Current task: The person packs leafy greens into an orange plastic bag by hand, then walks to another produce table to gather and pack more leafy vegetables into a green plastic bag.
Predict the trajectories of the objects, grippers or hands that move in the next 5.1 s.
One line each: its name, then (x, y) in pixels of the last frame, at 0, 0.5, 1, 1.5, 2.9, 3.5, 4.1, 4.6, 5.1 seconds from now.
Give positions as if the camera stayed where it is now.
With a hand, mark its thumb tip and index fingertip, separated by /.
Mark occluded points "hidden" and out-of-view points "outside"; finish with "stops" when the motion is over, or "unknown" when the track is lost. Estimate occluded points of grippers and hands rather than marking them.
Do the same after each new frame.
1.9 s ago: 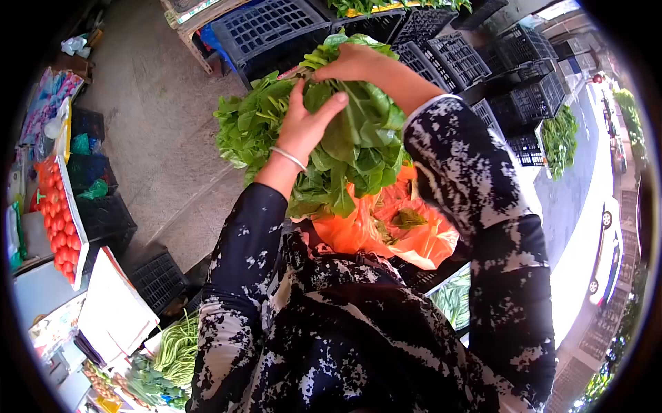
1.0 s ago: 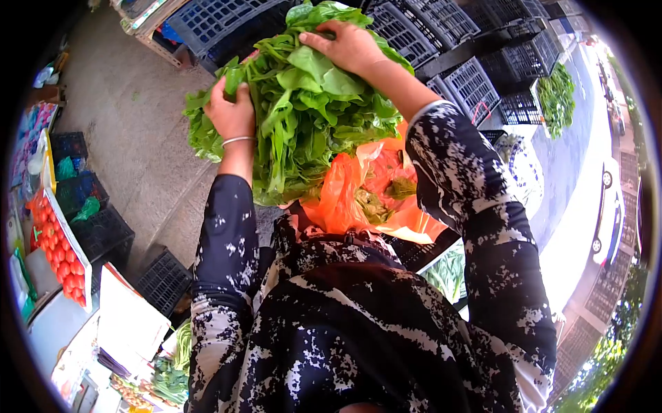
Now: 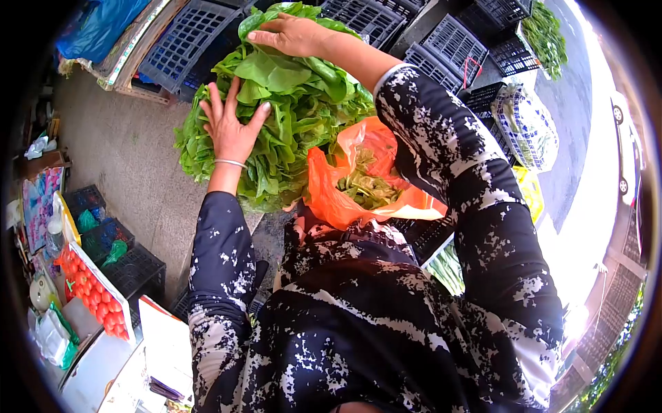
orange plastic bag: (362, 181) (362, 181) (362, 181) (362, 181) (395, 180) (396, 174) (391, 183) (386, 184) (380, 182)
bunch of leafy greens: hidden hidden hidden hidden hidden hidden (390, 174) (353, 188) (349, 190)
left hand: (269, 107)/(236, 79) (194, 131)/(194, 119) (270, 176)/(262, 173) (318, 199)/(312, 194) (359, 268)/(357, 253) (363, 250)/(366, 236) (341, 238)/(344, 220) (347, 240)/(341, 210) (341, 242)/(339, 216)
right hand: (249, 42)/(262, 27) (384, 119)/(373, 125) (353, 195)/(354, 195) (316, 135)/(320, 144) (369, 186)/(373, 184) (333, 188)/(339, 187) (404, 161)/(400, 164) (379, 189)/(380, 185) (367, 187)/(369, 175)

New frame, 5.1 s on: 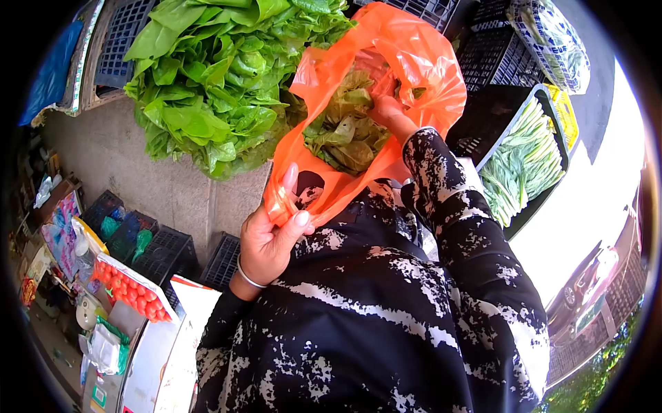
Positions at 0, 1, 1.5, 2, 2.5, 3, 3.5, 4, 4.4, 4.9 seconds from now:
orange plastic bag: (367, 112) (379, 107) (378, 92) (368, 102) stops
bunch of leafy greens: (346, 122) (363, 121) (428, 77) hidden outside outside outside outside stops
left hand: (301, 215)/(296, 178) (337, 205)/(328, 156) (261, 182)/(244, 187) (176, 34)/(158, 23) (165, 42)/(149, 27) outside outside outside outside outside
right hand: (367, 115)/(368, 100) (374, 129)/(381, 103) (422, 122)/(435, 73) unknown

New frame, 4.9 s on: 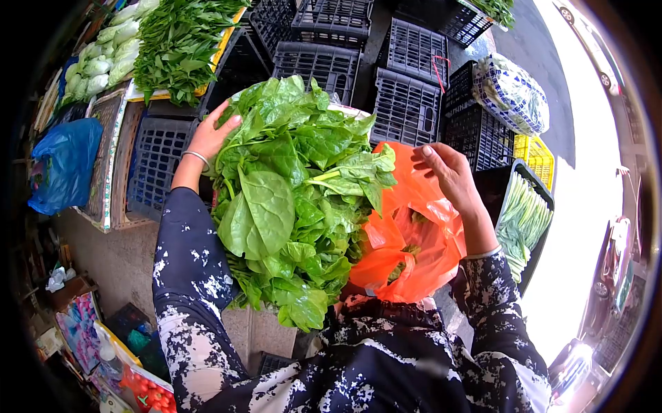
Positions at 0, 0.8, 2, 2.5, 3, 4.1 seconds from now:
orange plastic bag: (409, 229) (419, 231) (422, 290) (416, 299) (420, 291) (437, 295)
bunch of leafy greens: hidden hidden (385, 262) (389, 273) (382, 247) (422, 239)
left hand: (238, 117)/(227, 101) (404, 281)/(387, 257) (413, 353)/(384, 334) (409, 361)/(385, 342) (429, 360)/(405, 338) (414, 357)/(391, 341)
right hand: (425, 148)/(417, 154) (417, 182)/(413, 179) (381, 281)/(365, 274) (391, 265)/(386, 252) (364, 282)/(361, 251) (436, 256)/(435, 237)

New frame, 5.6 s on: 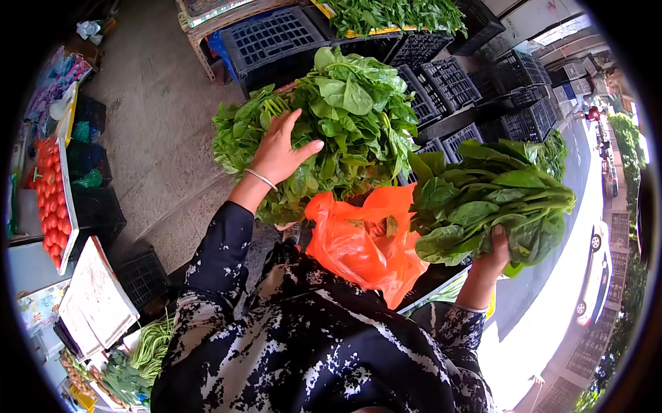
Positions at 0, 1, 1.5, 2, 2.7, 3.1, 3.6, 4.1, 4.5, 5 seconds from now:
orange plastic bag: (364, 243) (364, 243) (364, 243) (364, 243) (364, 243) (364, 243) (364, 243) (385, 256) (379, 257) (384, 246)
bunch of leafy greens: (488, 204) (325, 111) (344, 105) (344, 115) (353, 121) (353, 121) (353, 121) (353, 121) hidden hidden
left hand: (318, 146)/(298, 114) (291, 74)/(286, 64) (306, 101)/(286, 84) (316, 107)/(276, 90) (336, 151)/(312, 116) (335, 136)/(299, 101) (340, 164)/(331, 147) (343, 258)/(350, 246) (347, 249)/(344, 245) (362, 242)/(361, 232)
right hand: (497, 227)/(508, 209) (322, 84)/(325, 67) (353, 57)/(355, 49) (355, 72)/(376, 58) unknown

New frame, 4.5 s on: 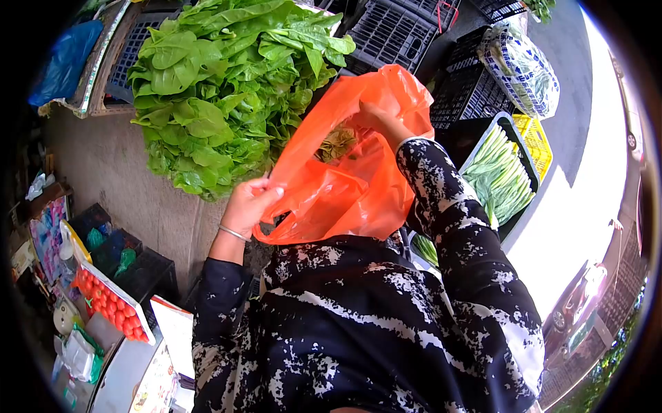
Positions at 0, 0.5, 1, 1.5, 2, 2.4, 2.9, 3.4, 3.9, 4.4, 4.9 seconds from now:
orange plastic bag: (346, 165) (337, 150) (342, 144) (342, 131) (353, 127) (381, 171) (362, 168) (346, 151) (347, 160) (339, 165) (338, 162)
small bunch of leafy greens: hidden hidden (370, 139) (370, 119) (383, 145) (397, 174) (381, 167) (282, 1) (200, 64) (203, 47) (203, 47)
left hand: (281, 189)/(282, 183) (282, 176)/(283, 162) (284, 155)/(283, 139) (302, 143)/(301, 126) (341, 180)/(344, 172) (319, 157)/(315, 150) (284, 164)/(291, 156) (293, 178)/(300, 174) (298, 188)/(301, 182) (280, 188)/(292, 183) (269, 174)/(284, 167)
right hand: (353, 116)/(351, 118) (323, 158)/(324, 136) (353, 117)/(357, 104) (368, 98)/(369, 95) (353, 103)/(362, 84) (377, 162)/(372, 147) (382, 180)/(378, 165) (152, 33)/outside (136, 109)/(119, 52) (323, 154)/(330, 151) (337, 190)/(332, 186)

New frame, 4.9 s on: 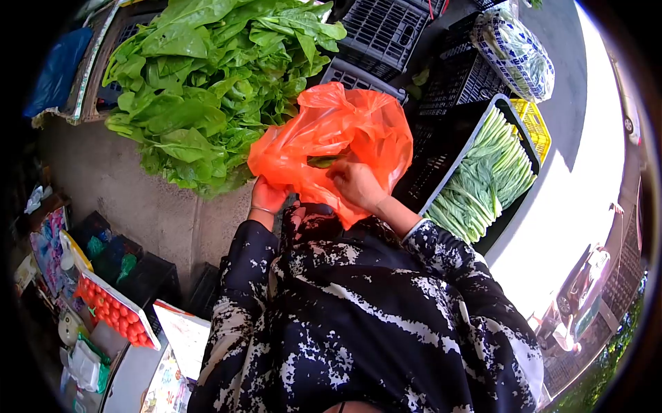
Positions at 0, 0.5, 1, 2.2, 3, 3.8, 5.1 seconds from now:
orange plastic bag: (336, 150) (332, 154) (338, 157) (316, 175) (308, 253) (228, 315) (313, 285)
left hand: (265, 166)/(281, 157) (269, 165)/(280, 158) (263, 178)/(273, 171) (285, 179)/(294, 167) (290, 270)/(299, 262) (261, 323)/(261, 323) (324, 308)/(324, 313)
right hand: (337, 176)/(331, 173) (306, 175)/(305, 168) (346, 161)/(341, 154) (294, 190)/(302, 167) (306, 284)/(302, 274) (256, 305)/(235, 301) (287, 191)/(285, 184)

